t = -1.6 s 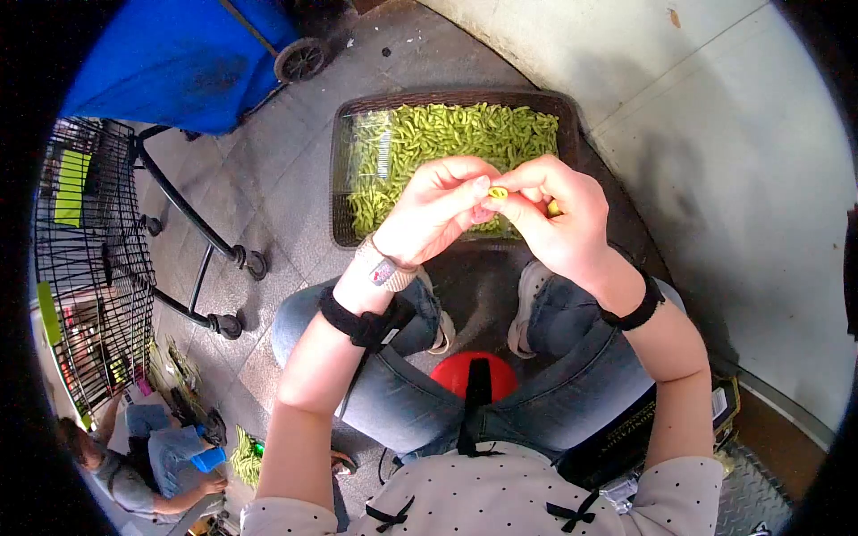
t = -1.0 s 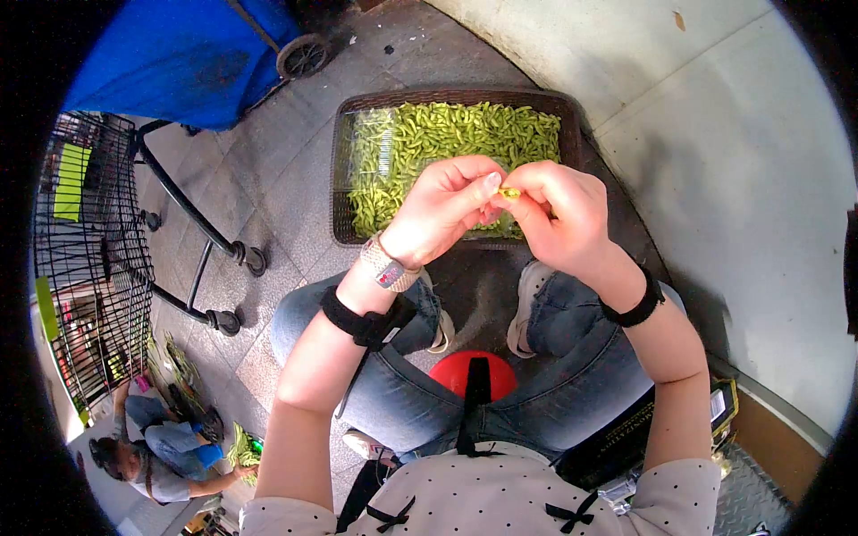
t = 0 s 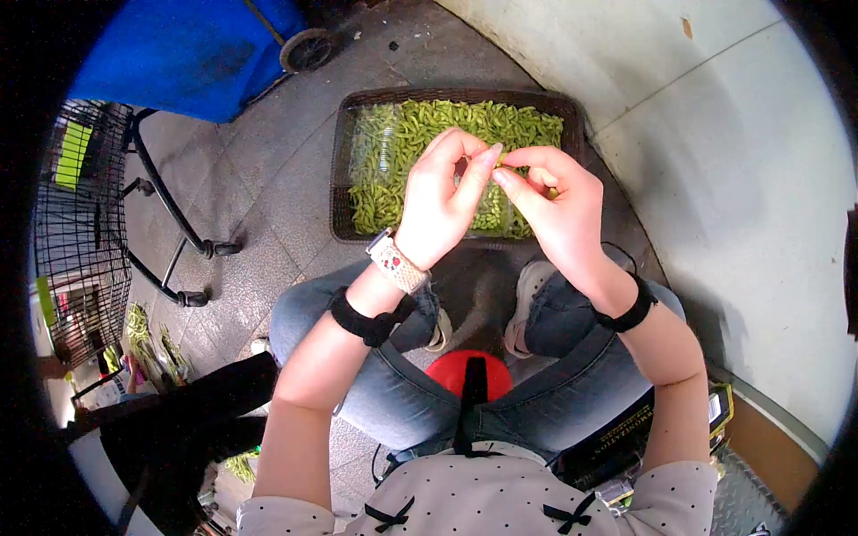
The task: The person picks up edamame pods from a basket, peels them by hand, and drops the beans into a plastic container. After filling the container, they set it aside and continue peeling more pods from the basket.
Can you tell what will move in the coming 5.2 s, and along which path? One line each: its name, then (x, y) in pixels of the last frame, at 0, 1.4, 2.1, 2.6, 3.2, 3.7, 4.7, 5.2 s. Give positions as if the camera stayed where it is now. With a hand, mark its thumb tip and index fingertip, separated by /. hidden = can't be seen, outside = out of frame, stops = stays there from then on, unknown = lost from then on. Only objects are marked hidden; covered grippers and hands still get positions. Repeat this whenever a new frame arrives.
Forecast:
green edamame pod: hidden hidden hidden (529, 179) (507, 165) (509, 170) (514, 174) (522, 171)
yellowish edamame pod: hidden (550, 210) (586, 203) (541, 203) (546, 203) (539, 161) hidden hidden
left hand: (492, 154)/(481, 160) (489, 168)/(489, 165) (516, 177)/(518, 162) (518, 177)/(513, 160) (494, 160)/(488, 164) (497, 160)/(505, 162) (511, 164)/(511, 183) (517, 168)/(511, 187)
right hand: (499, 174)/(508, 169) (513, 163)/(506, 167) (575, 150)/(558, 162) (537, 166)/(516, 166) (530, 172)/(509, 158) (547, 148)/(526, 150) (519, 180)/(528, 184) (522, 179)/(532, 186)

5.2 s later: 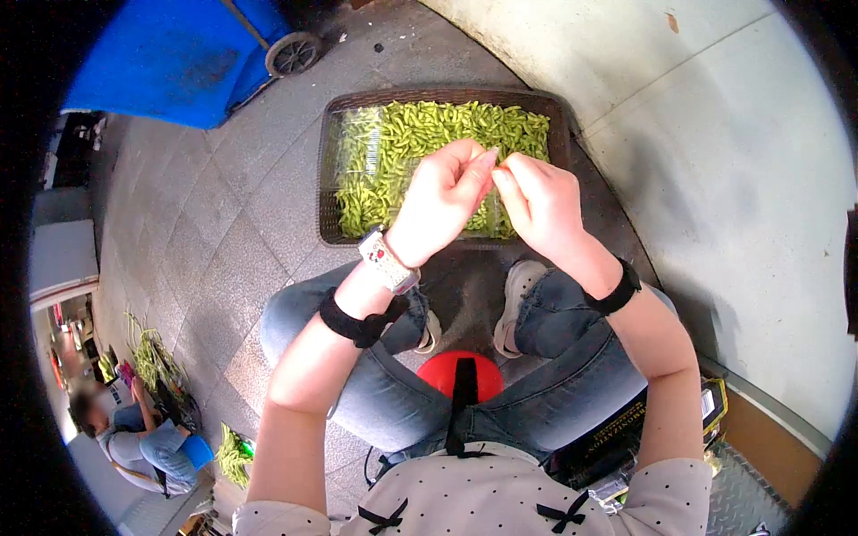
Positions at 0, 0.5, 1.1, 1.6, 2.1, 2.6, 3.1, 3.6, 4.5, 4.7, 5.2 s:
left hand: (492, 160)/(487, 180) (489, 161)/(485, 181) (494, 155)/(491, 176) (490, 156)/(486, 171) (481, 159)/(476, 165) (484, 159)/(480, 167) (483, 153)/(486, 171) (496, 161)/(490, 178) (480, 155)/(478, 174) (478, 155)/(475, 172) (484, 170)/(478, 182)
right hand: (498, 171)/(509, 179) (506, 148)/(504, 179) (506, 159)/(510, 182) (506, 161)/(502, 178) (498, 165)/(511, 174) (494, 174)/(502, 176) (497, 173)/(505, 171) (494, 179)/(515, 173) (495, 163)/(511, 172) (483, 173)/(504, 178) (493, 185)/(515, 178)

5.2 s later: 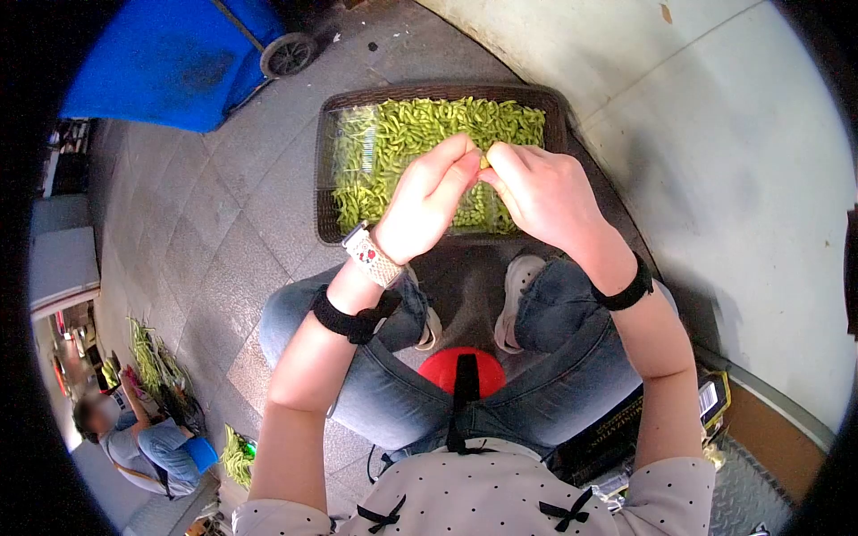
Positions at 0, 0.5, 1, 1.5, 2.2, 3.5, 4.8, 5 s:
left hand: (474, 161)/(469, 174) (481, 174)/(476, 174) (481, 167)/(471, 163) (472, 160)/(471, 164) (473, 148)/(466, 160) (474, 142)/(471, 144) (503, 165)/(487, 163) (497, 161)/(491, 170)
right hand: (484, 177)/(506, 169) (497, 176)/(513, 170) (497, 161)/(496, 169) (502, 159)/(490, 179) (496, 161)/(490, 167) (502, 157)/(490, 174) (503, 164)/(514, 165) (501, 170)/(513, 173)

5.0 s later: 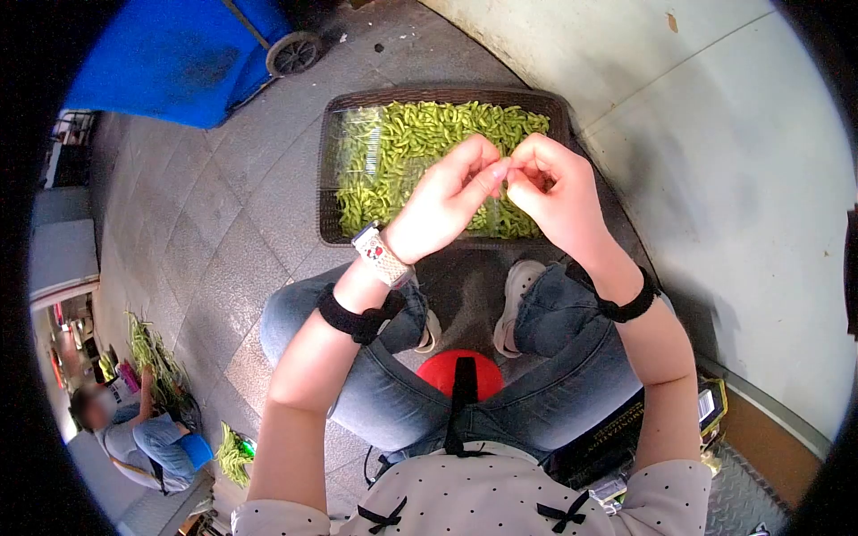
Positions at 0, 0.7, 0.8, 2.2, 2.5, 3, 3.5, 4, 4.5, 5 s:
green edamame pod: (503, 160) (499, 169) (494, 173) (495, 171) (498, 174) (505, 180) (498, 181) (511, 175) (511, 173) hidden
yellowish edamame pod: hidden (550, 224) (550, 224) (549, 224) (549, 224) (550, 225) hidden hidden hidden (583, 171)
left hand: (503, 167)/(496, 176) (490, 158)/(500, 169) (490, 160)/(500, 171) (493, 177)/(488, 167) (490, 190)/(497, 176) (498, 189)/(496, 174) (497, 164)/(493, 175) (503, 161)/(496, 168) (467, 138)/(467, 166) (448, 167)/(433, 165)
right hand: (506, 176)/(518, 180) (514, 164)/(517, 177) (503, 161)/(507, 175) (505, 171)/(507, 180) (506, 177)/(510, 181) (514, 182)/(517, 189) (503, 186)/(514, 190) (517, 170)/(519, 180) (518, 177)/(522, 176) (564, 138)/(565, 147)

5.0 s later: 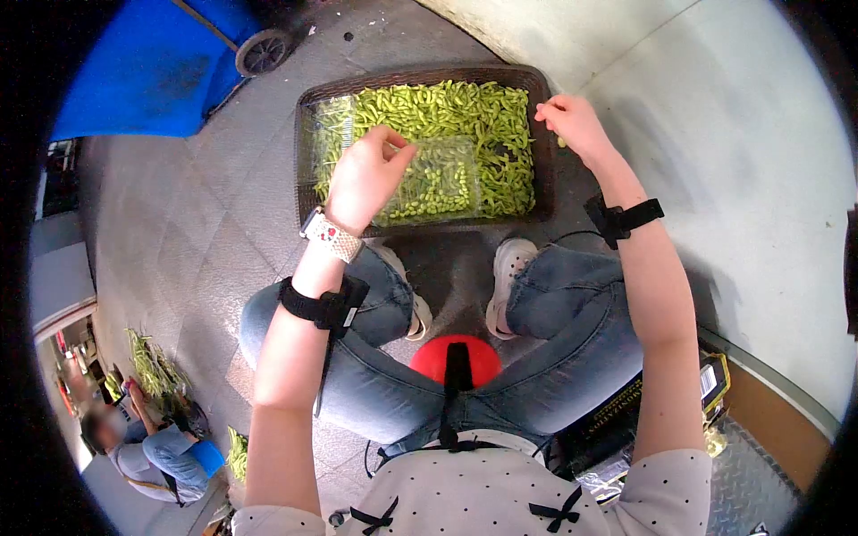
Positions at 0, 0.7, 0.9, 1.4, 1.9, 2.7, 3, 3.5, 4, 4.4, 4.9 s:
yellowish edamame pod: (562, 142) (469, 140) (473, 141) (479, 150) (493, 141) hidden hidden hidden hidden hidden hidden
left hand: (412, 150)/(397, 149) (466, 147)/(469, 142) (470, 147)/(470, 143) (473, 134)/(486, 140) (469, 144)/(478, 142) (440, 138)/(446, 135) (441, 140)/(429, 163) (442, 148)/(440, 166) (448, 154)/(451, 140) (436, 154)/(438, 156) (458, 141)/(448, 106)
right hand: (539, 109)/(541, 119) (479, 135)/(473, 134) (484, 134)/(476, 136) (503, 137)/(489, 128) (513, 126)/(503, 122) (524, 163)/(515, 153) (484, 137)/(491, 125) (484, 145)/(489, 145) (489, 138)/(489, 134) (490, 123)/(498, 123) (481, 118)/(479, 112)

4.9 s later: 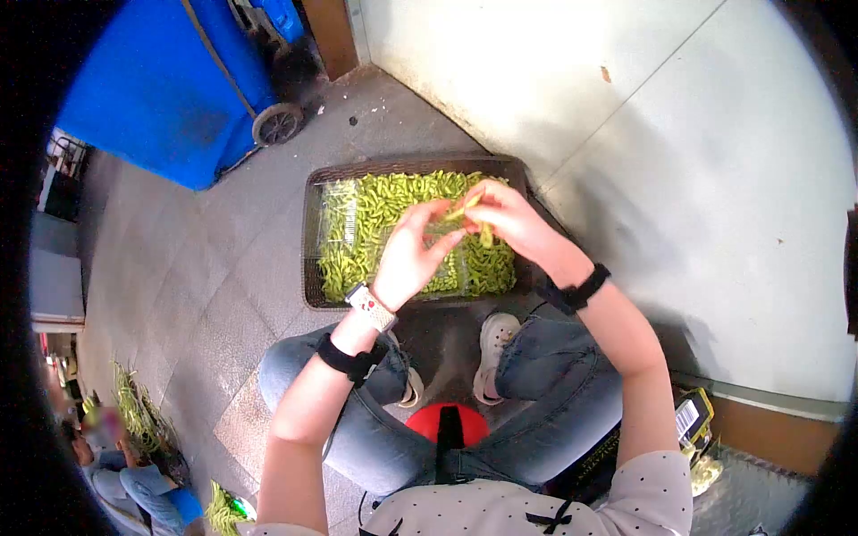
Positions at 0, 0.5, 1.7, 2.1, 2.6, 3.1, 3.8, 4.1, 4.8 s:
plump green edamame pod: (463, 208) (470, 258) (468, 259) (473, 262) (470, 265) (464, 259) (459, 258) (455, 250) (426, 219)
small bunch of edamame pods: (487, 234) (499, 298) (490, 292) (497, 294) (485, 285) (485, 268) (472, 269) (466, 270) (465, 244)
left hand: (453, 231)/(446, 203) (471, 267)/(467, 256) (474, 268)/(471, 257) (474, 272)/(476, 260) (470, 271)/(474, 260) (465, 265)/(467, 254) (462, 268)/(462, 259) (458, 261)/(460, 255) (428, 234)/(423, 232)
right hand: (470, 212)/(469, 207) (479, 254)/(488, 253) (477, 249)/(489, 255) (478, 250)/(484, 266) (478, 245)/(476, 268) (476, 240)/(467, 248) (468, 264)/(460, 262) (469, 259)/(459, 257) (470, 239)/(460, 232)

